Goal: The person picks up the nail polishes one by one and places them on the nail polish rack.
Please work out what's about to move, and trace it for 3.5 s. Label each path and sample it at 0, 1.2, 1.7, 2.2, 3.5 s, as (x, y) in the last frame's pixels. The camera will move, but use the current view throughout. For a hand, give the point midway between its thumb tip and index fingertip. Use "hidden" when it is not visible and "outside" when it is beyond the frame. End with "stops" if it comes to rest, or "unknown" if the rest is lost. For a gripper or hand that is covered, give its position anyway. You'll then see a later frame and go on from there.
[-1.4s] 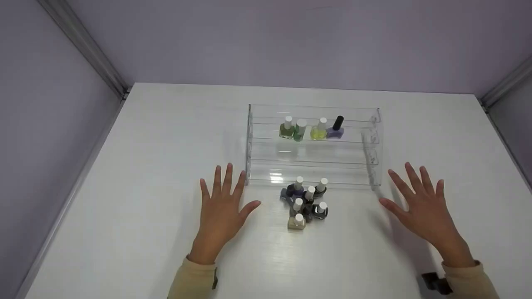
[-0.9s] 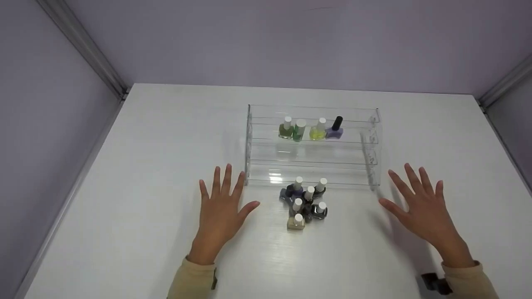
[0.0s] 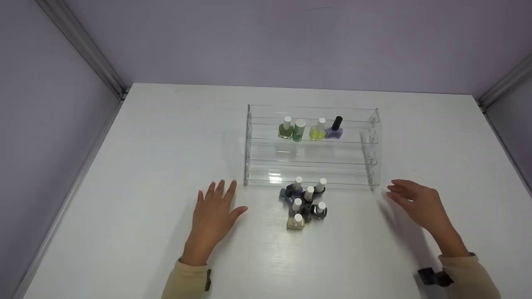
left hand: (242, 194) (238, 200) (241, 198) (251, 192) (274, 187)
right hand: (388, 187) (379, 174) stops

